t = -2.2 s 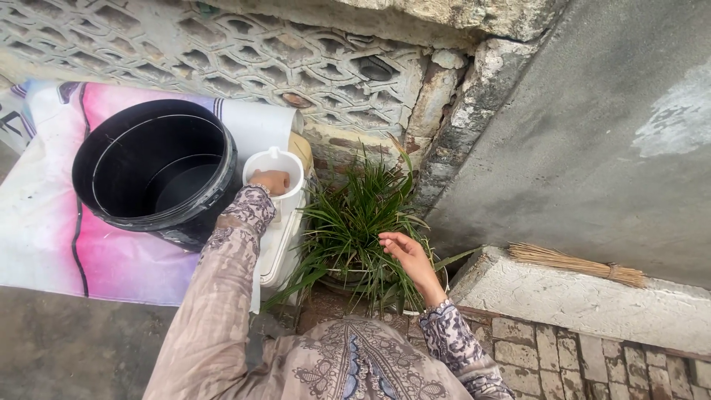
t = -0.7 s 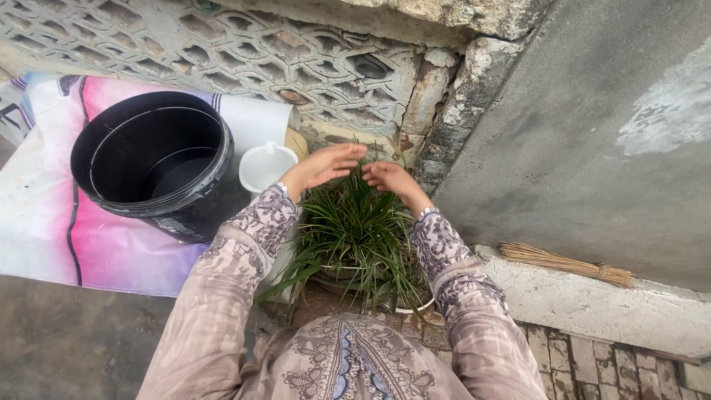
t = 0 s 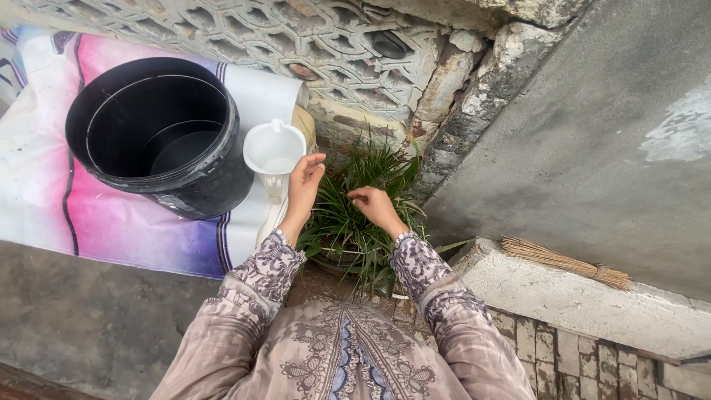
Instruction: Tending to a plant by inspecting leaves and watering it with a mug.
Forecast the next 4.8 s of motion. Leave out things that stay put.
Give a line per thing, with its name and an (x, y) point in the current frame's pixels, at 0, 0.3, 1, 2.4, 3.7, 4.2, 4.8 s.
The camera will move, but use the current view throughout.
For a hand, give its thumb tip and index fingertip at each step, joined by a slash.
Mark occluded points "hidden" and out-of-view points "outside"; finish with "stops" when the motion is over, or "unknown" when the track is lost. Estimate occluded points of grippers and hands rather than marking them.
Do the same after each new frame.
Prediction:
left hand: (324, 167)/(325, 157) (305, 182)/(307, 174) (293, 221)/(296, 218) (366, 210)/(364, 208) (361, 265)/(365, 253) (389, 244)/(391, 231) (322, 189)/(297, 159)
right hand: (357, 198)/(352, 189) (350, 221)/(349, 214) (382, 179)/(380, 178) (473, 277)/(462, 278) (363, 241)/(365, 236) (391, 235)/(387, 230) (469, 210)/(467, 199)

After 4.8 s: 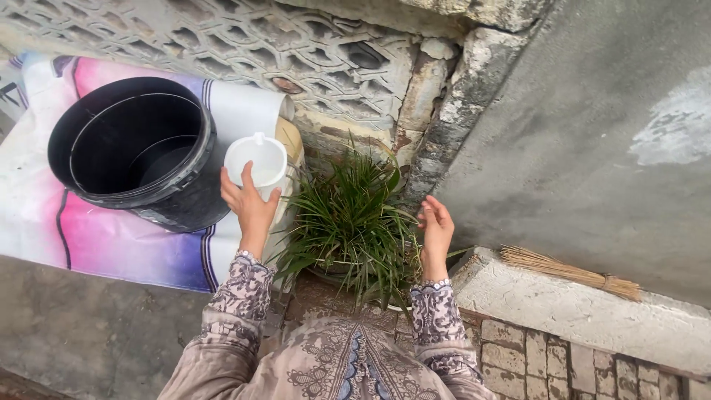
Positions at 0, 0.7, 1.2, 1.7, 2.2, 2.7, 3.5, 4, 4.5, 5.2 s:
white plastic mug with spout: (257, 166) (268, 173) (314, 199) (353, 214) (371, 218) (369, 214) (363, 210) (373, 212) stops
left hand: (279, 191)/(251, 162) (276, 202)/(261, 195) (307, 229)/(298, 219) (336, 241)/(332, 232) (357, 245)/(353, 234) (360, 239)/(355, 226) (355, 236)/(348, 224) (362, 238)/(356, 227) stops
right hand: (425, 208)/(425, 198) (415, 215)/(409, 207) (385, 217)/(378, 214) (398, 213)/(392, 210) (360, 234)/(366, 236) (394, 190)/(403, 200) (410, 222)/(408, 231) (430, 229)/(429, 240) (444, 228)/(444, 237) (450, 227)/(453, 225)

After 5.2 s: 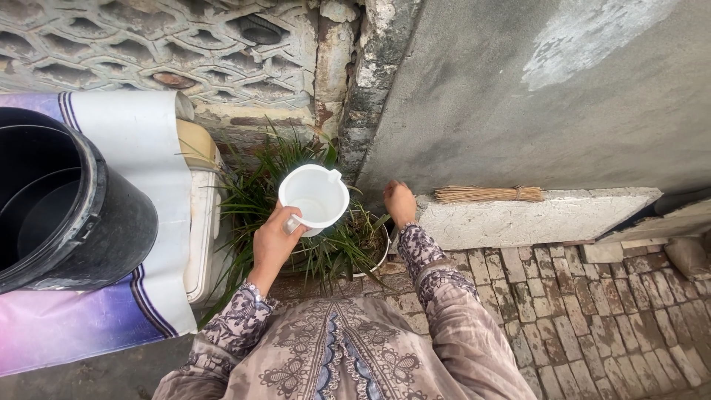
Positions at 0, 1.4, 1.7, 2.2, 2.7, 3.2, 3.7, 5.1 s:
white plastic mug with spout: (313, 199) (353, 208) (364, 212) (336, 201) (318, 189) (325, 188) (327, 190) (280, 215)
left hand: (307, 227)/(299, 216) (339, 236)/(335, 224) (344, 238)/(343, 225) (322, 228)/(317, 214) (308, 216)/(300, 204) (313, 216)/(307, 203) (315, 219)/(309, 206) (286, 254)/(274, 247)
right hand: (386, 190)/(387, 188) (338, 223)/(345, 217) (348, 233)/(352, 234) (348, 177)/(347, 186) (358, 169)/(356, 176) (375, 184)/(376, 175) (375, 196)/(377, 191) (347, 220)/(345, 207)

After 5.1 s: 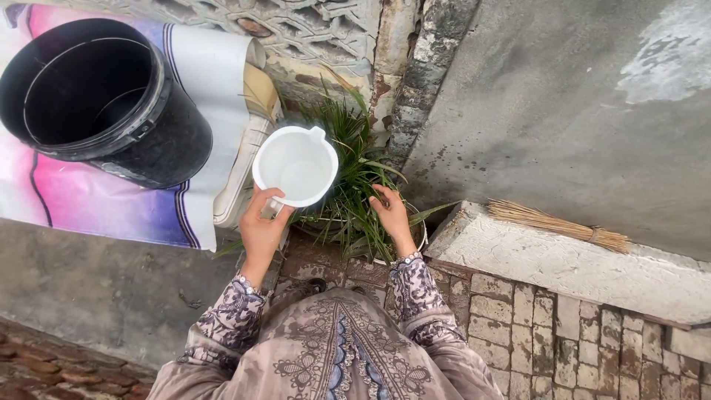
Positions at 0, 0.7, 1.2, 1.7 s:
white plastic mug with spout: (295, 168) (305, 165) (259, 169) (129, 177)
left hand: (291, 205)/(281, 194) (312, 215)/(296, 192) (213, 234)/(181, 203) (56, 243)/(25, 230)
right hand: (373, 199)/(376, 187) (317, 188)/(321, 177) (283, 184)/(280, 182) (164, 177)/(169, 183)

